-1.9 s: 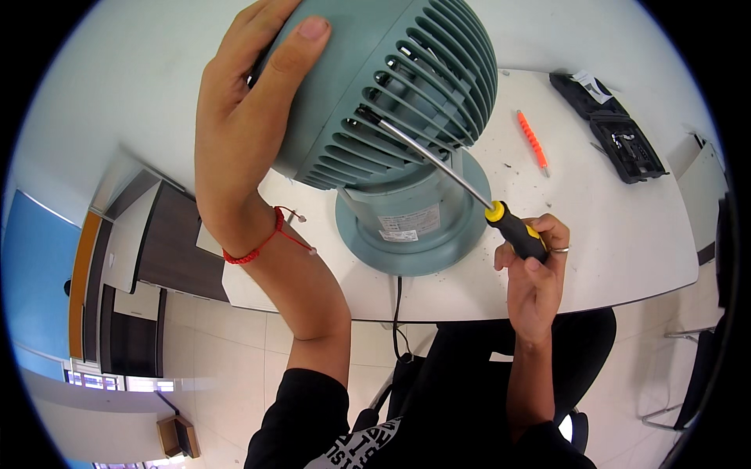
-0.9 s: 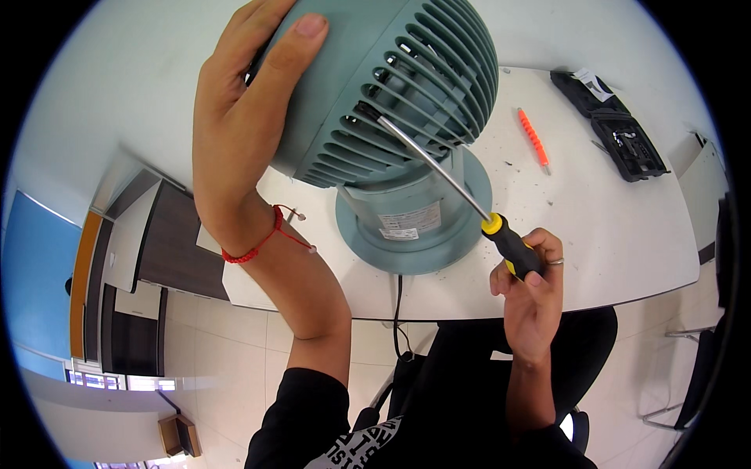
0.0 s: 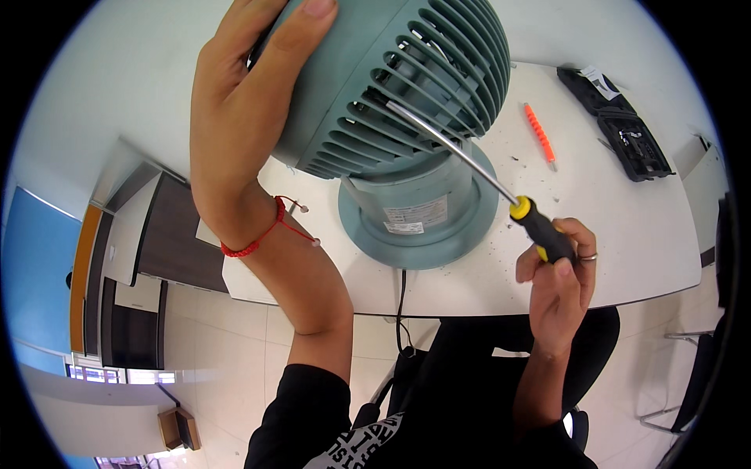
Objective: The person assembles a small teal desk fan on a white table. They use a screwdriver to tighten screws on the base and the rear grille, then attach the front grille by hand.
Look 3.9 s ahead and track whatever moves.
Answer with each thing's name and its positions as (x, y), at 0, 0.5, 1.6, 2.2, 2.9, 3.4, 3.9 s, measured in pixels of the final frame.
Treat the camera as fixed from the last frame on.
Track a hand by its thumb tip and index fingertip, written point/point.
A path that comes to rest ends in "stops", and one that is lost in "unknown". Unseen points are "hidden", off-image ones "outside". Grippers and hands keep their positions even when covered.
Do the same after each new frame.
teal desk fan: (397, 115) (392, 116) (436, 103) (444, 113) (422, 104) (407, 101) (398, 103)
black and yellow screwdriver: (521, 209) (507, 213) (514, 177) (505, 152) (504, 156) (500, 155) (487, 141)
left hand: outside outside (430, 1)/outside (332, 18)/outside outside (239, 41)/(280, 25) (284, 119)/(311, 112)
right hand: (566, 259)/(557, 223) (566, 239)/(527, 236) (494, 203)/(497, 209) (480, 169)/(474, 189) (482, 172)/(478, 195) (479, 172)/(474, 196) (471, 166)/(475, 183)

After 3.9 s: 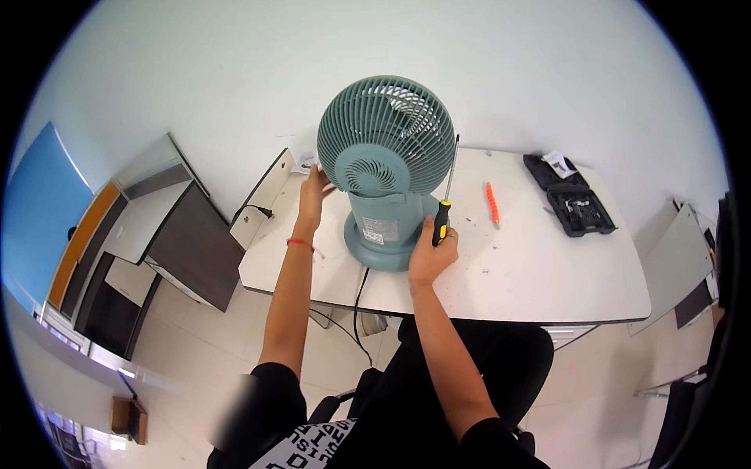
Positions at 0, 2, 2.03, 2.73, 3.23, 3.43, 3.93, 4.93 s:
black and yellow screwdriver: (445, 204) (479, 231) stops
left hand: (316, 168)/(333, 168) (350, 405)/(336, 409) (350, 406)/(336, 409) (340, 408)/(327, 415) (345, 395)/(331, 396) (348, 397)/(334, 394) (366, 412)/(360, 408) (391, 391)/(401, 382)
right hand: (430, 219)/(433, 233) (521, 407)/(522, 401) (521, 407)/(522, 401) (517, 430)/(519, 432) (536, 399)/(546, 385) (545, 389)/(550, 376) (517, 386)/(549, 368) (493, 274)/(494, 268)

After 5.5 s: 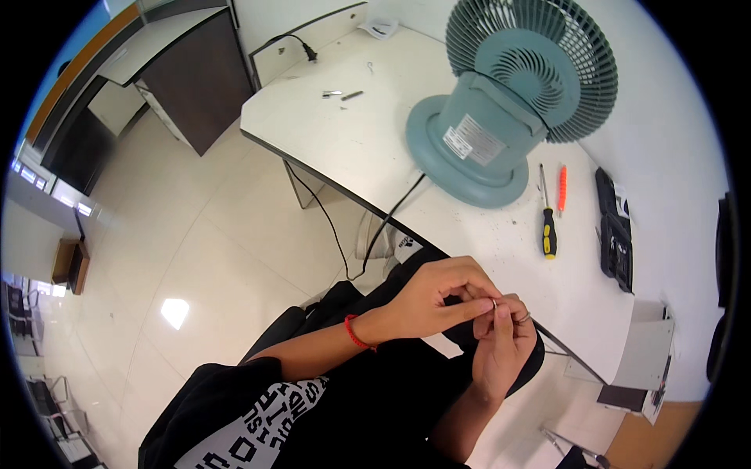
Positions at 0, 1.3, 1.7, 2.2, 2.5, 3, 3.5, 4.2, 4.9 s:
black and yellow screwdriver: (548, 210) (538, 327) (501, 327) (495, 322) (484, 319) (486, 322) (482, 326) (600, 283) (624, 160)
small metal screw: (494, 304) (401, 191) (429, 223) (429, 215) (415, 213) (419, 212) hidden hidden hidden
left hand: (483, 309)/(496, 297) (379, 191)/(391, 193) (404, 219)/(418, 223) (409, 209)/(423, 220) (403, 201)/(417, 216) (402, 206)/(411, 216) (394, 209)/(404, 218) (594, 23)/(583, 11) (595, 28)/(576, 18)
right hand: (502, 306)/(492, 305) (543, 362)/(543, 322) (504, 362)/(513, 332) (494, 356)/(511, 330) (487, 354)/(504, 328) (484, 357)/(505, 331) (484, 364)/(513, 345) (561, 342)/(605, 351) (616, 215)/(644, 207)

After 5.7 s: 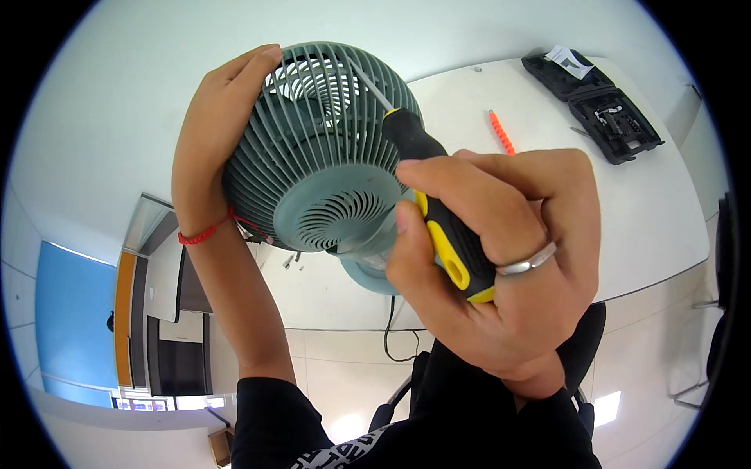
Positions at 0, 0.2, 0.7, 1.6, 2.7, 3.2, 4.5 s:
teal desk fan: (331, 170) (333, 169) (331, 170) (353, 169) (364, 166) hidden (344, 165)
black and yellow screwdriver: (394, 115) (399, 114) (398, 112) (397, 105) (400, 97) (392, 107) (389, 116)
left hand: (273, 49)/(282, 57) (273, 51)/(283, 56) (273, 51)/(280, 56) (287, 55)/(282, 54) (300, 51)/(292, 55) unknown
right hand: (423, 212)/(419, 175) (423, 215)/(423, 175) (414, 211)/(422, 169) (450, 208)/(524, 120) (473, 176)/(555, 93) (462, 175)/(561, 63) (403, 222)/(486, 113)

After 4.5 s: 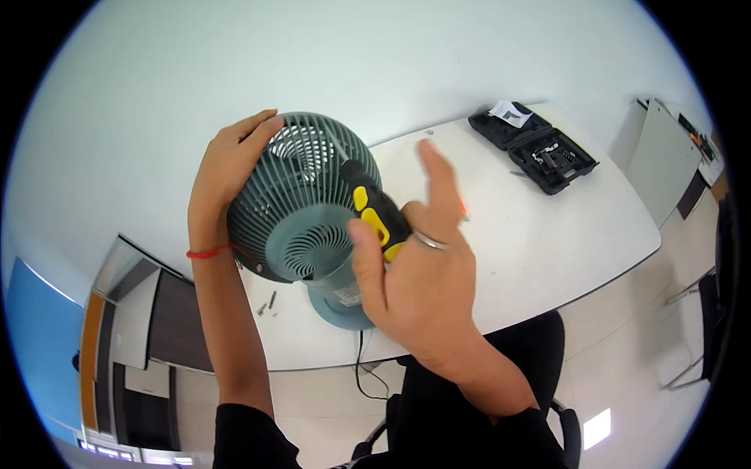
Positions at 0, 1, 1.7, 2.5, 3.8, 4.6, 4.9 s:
teal desk fan: (312, 218) (311, 212) (300, 204) (291, 205) (294, 212) (296, 212) (299, 208)
black and yellow screwdriver: (350, 168) (312, 220) (276, 268) (272, 283) (279, 282) (278, 274) (282, 274)
left hand: (275, 119)/(270, 117) (268, 145)/(274, 119) (260, 166)/(276, 127) stops
right hand: (361, 243)/(413, 161) (276, 346)/(266, 329) (245, 365)/(223, 353) (249, 376)/(218, 352) (260, 393)/(227, 373) (262, 370)/(243, 347) (260, 377)/(242, 359)

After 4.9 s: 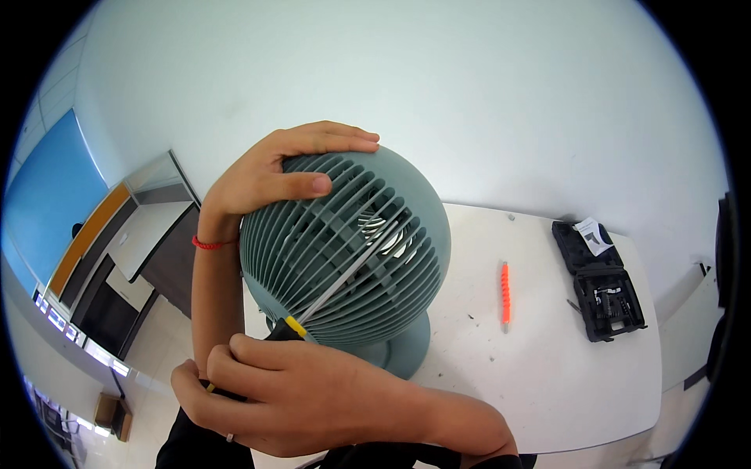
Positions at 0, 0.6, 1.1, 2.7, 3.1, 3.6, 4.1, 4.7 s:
teal desk fan: (347, 263) (341, 265) (361, 277) (343, 258) (336, 268) (344, 272) (343, 283) (352, 284)
black and yellow screwdriver: (296, 326) (271, 325) (238, 297) (332, 303) (325, 315) (320, 318) (356, 428) (511, 365)
left hand: (327, 196)/(366, 155) (312, 188)/(353, 154) (327, 154)/(359, 143) (352, 163)/(369, 150) (353, 165)/(370, 152) (356, 165)/(370, 153) (355, 170)/(365, 156) (360, 160)/(367, 146)
right hand: (226, 417)/(214, 391) (214, 410)/(203, 388) (196, 375)/(190, 366) (246, 387)/(275, 393) (231, 379)/(265, 401) (219, 380)/(246, 385) outside (487, 399)/(480, 391)

